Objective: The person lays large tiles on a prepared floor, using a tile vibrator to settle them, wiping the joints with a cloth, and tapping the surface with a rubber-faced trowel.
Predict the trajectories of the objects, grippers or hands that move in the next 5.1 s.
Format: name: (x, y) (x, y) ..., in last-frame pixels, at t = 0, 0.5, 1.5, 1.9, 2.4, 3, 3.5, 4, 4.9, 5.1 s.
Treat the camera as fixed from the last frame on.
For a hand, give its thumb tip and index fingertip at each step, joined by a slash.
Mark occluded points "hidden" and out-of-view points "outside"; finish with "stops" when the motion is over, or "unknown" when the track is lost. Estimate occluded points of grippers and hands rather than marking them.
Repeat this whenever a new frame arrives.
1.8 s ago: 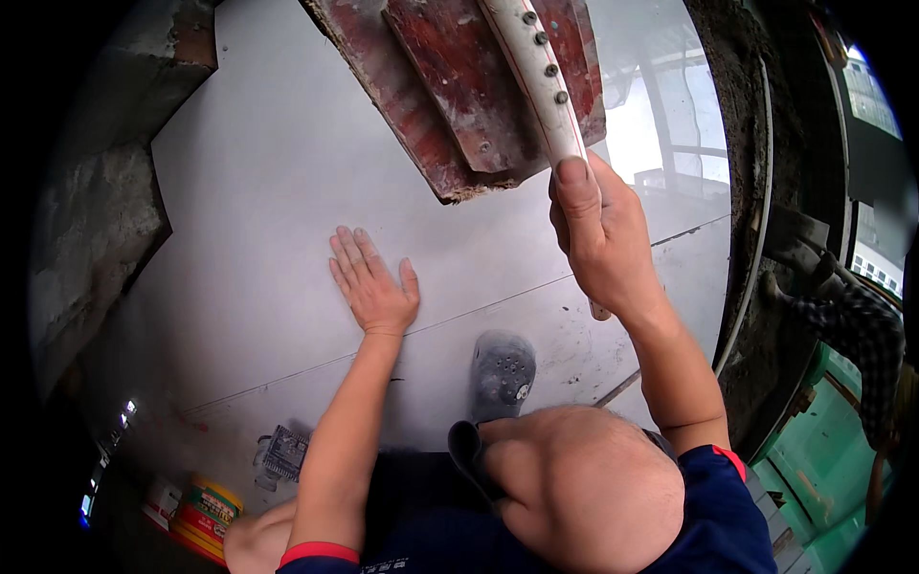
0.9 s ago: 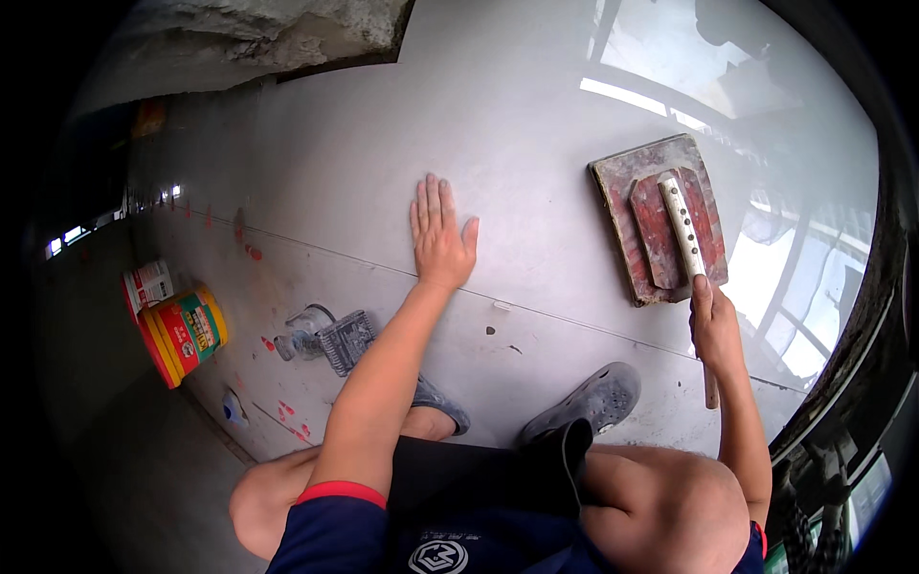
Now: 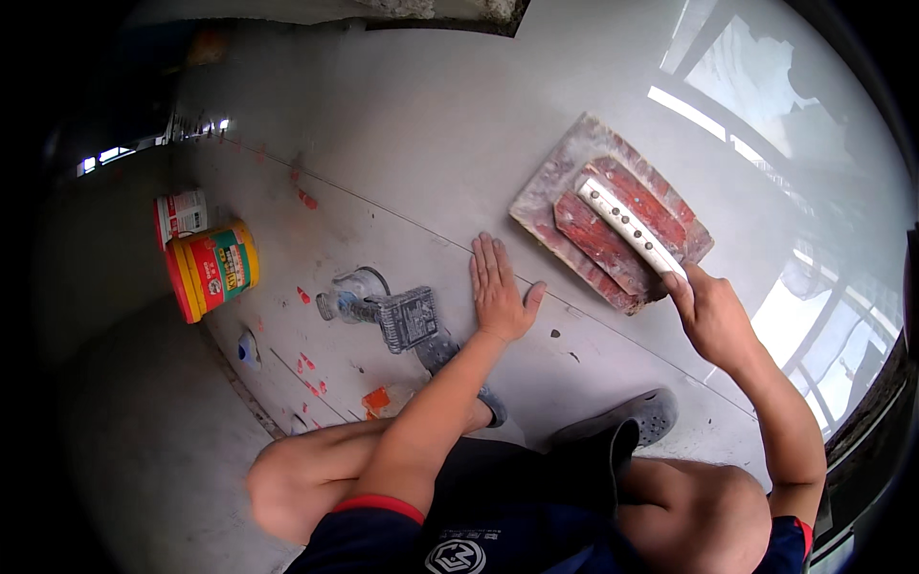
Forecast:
red rubber-faced trowel with white handle: (613, 218) (609, 206) (759, 105) (782, 148) (867, 212) (802, 213) (756, 203) stops
left hand: (541, 283)/(494, 240) (542, 287)/(497, 244) (597, 196)/(554, 143) (598, 190)/(559, 137) (586, 187)/(554, 137) (577, 163)/(550, 121) (750, 284)/(771, 241) (729, 269)/(754, 228) (710, 261)/(744, 213) (671, 215)/(718, 159)
right hand: (667, 276)/(681, 297) (648, 252)/(672, 277) (802, 165)/(790, 216) (797, 189)/(780, 228) (873, 235)/(850, 251) (799, 241)/(763, 260) (725, 417)/(713, 423) (754, 438)/(757, 466) (737, 515)/(729, 527) (668, 556)/(650, 563)

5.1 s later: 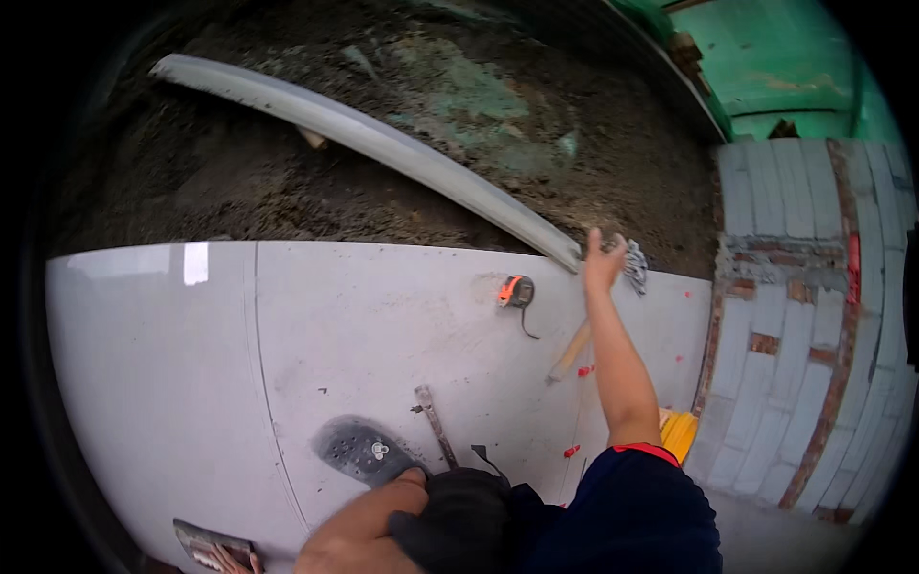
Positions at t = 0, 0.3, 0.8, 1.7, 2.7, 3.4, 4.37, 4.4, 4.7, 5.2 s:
crumpled grey cloth: (635, 265) (654, 271) (657, 277) (657, 246) (386, 307) (324, 325) (290, 479) (291, 487) (311, 444) (290, 362)
left hand: (255, 552)/(214, 538) (208, 534)/(189, 523) (145, 469)/(130, 462) (226, 368)/(191, 339) (273, 246)/(286, 231) (200, 397)/(175, 388) (220, 431)/(190, 429) (220, 430)/(190, 428) (226, 439)/(195, 435) (223, 440)/(192, 436)
right hand: (597, 236)/(620, 245) (641, 275)/(672, 283) (648, 284)/(660, 289) (654, 251)/(669, 252) (375, 338)/(381, 318) (331, 344)/(320, 307) (319, 485)/(299, 488) (319, 487)/(302, 489) (336, 451)/(320, 451) (320, 370)/(290, 368)

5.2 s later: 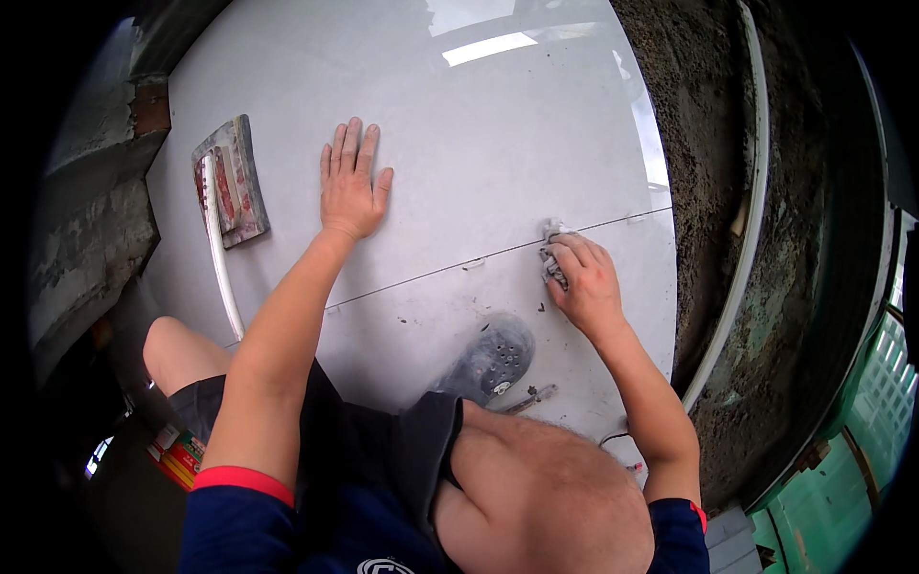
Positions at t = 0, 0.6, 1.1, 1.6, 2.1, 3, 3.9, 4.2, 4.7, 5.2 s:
crumpled grey cloth: (554, 253) (547, 278) (557, 294) (548, 263) (613, 344) (598, 351) (614, 343) stops
left hand: (387, 169)/(373, 125) (387, 166)/(374, 124) (384, 174)/(369, 131) (381, 169)/(367, 126) (374, 171)/(360, 128) (371, 174)/(355, 132) (381, 172)/(361, 127) (391, 115)/(371, 76) (403, 105)/(378, 72) (412, 110)/(384, 74)
right hand: (548, 282)/(544, 251) (556, 303)/(551, 270) (566, 323)/(565, 297) (560, 298)/(549, 280) (615, 325)/(627, 318) (595, 363)/(618, 346) (660, 226)/(653, 225) (667, 221)/(658, 225) outside unknown

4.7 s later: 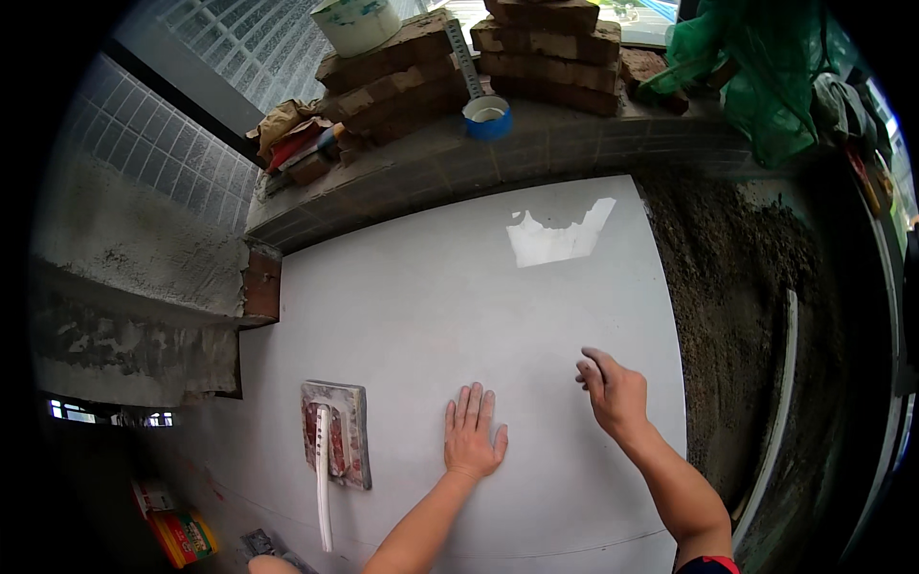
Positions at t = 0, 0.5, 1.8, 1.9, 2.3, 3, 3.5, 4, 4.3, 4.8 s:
red rubber-faced trowel with white handle: (335, 435) (335, 435) (339, 432) (341, 431) (394, 418) (474, 296) (537, 308) (413, 261) (382, 319) (318, 341)
blue round base with upright metal ruler: (487, 118) (503, 117) (607, 206) stops
left hand: (502, 429)/(487, 393) (508, 435)/(492, 398) (356, 452)/(320, 431) (352, 479)/(316, 454) (394, 463)/(374, 446) (428, 471)/(384, 459) (437, 471)/(391, 458) (433, 468)/(383, 449) (441, 467)/(390, 447) (438, 468)/(391, 448)
right hand: (583, 365)/(585, 349) (514, 143)/(527, 141) (510, 516)/(511, 498) (480, 527)/(483, 501) (432, 469)/(446, 478) (522, 355)/(532, 392) (567, 348)/(571, 383) (464, 307)/(488, 341) (399, 324)/(427, 336) (342, 347)/(373, 365)

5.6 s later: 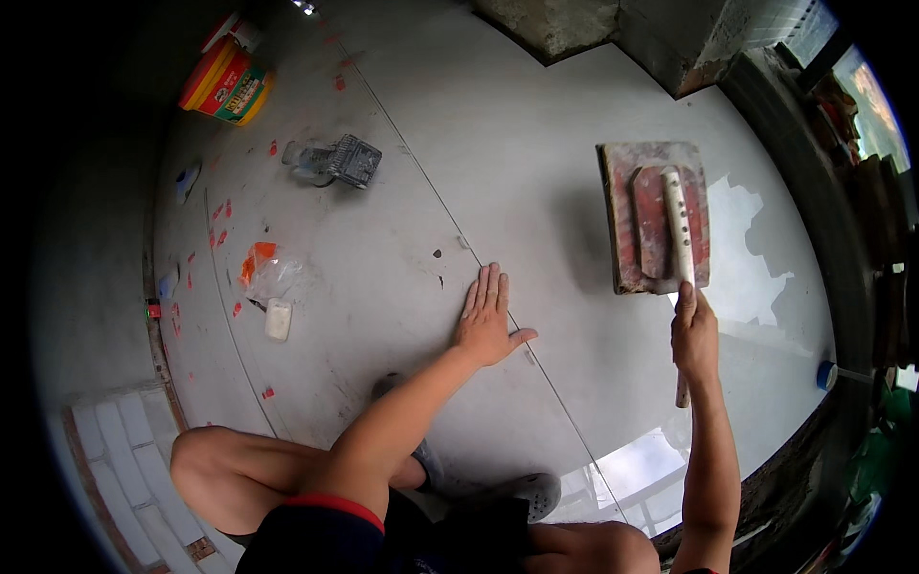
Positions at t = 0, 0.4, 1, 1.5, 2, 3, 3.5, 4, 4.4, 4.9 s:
red rubber-faced trowel with white handle: (655, 218) (571, 189) (532, 184) (597, 229) (639, 373) (695, 434) (678, 408) (688, 442) (686, 439) (663, 436)
right hand: (690, 279)/(683, 312) (606, 232)/(618, 264) (558, 198)/(572, 238) (639, 291)/(641, 326) (655, 435)/(649, 447) (666, 505)/(641, 513) (668, 472)/(639, 479) (663, 506)/(634, 507) (664, 503)/(632, 503) (644, 524)/(630, 524)

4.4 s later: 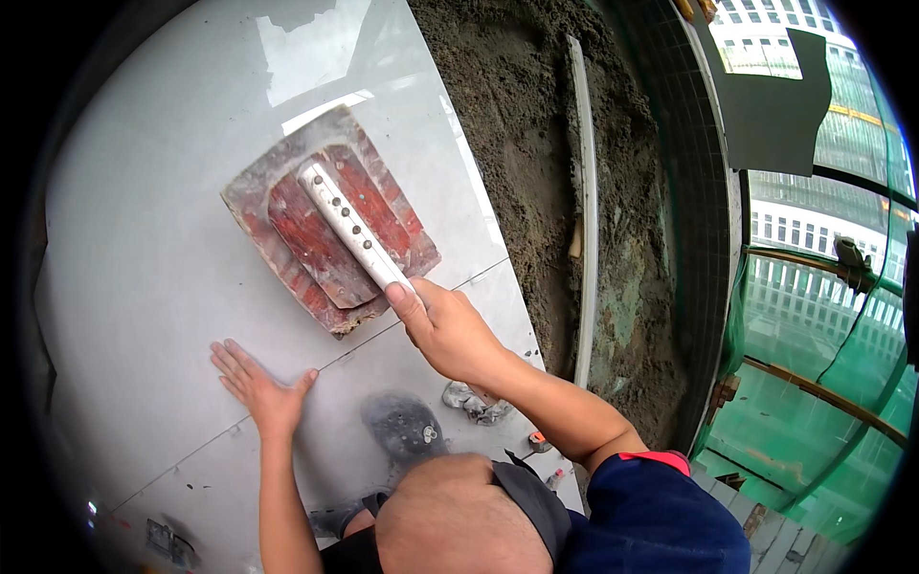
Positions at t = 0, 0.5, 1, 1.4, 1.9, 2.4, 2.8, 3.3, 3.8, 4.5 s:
red rubber-faced trowel with white handle: (330, 221) (341, 240) (341, 240) (341, 234) (373, 227) (335, 199) (327, 59) (295, 49) (288, 80) (309, 83)
right hand: (393, 288)/(405, 315) (475, 262)/(478, 275) (499, 253)/(527, 264) (384, 311)/(393, 330) (426, 295)/(434, 321) (384, 234)/(398, 263) (352, 78)/(364, 117) (313, 38)/(325, 73) (305, 86)/(320, 128) (331, 101)/(358, 141)

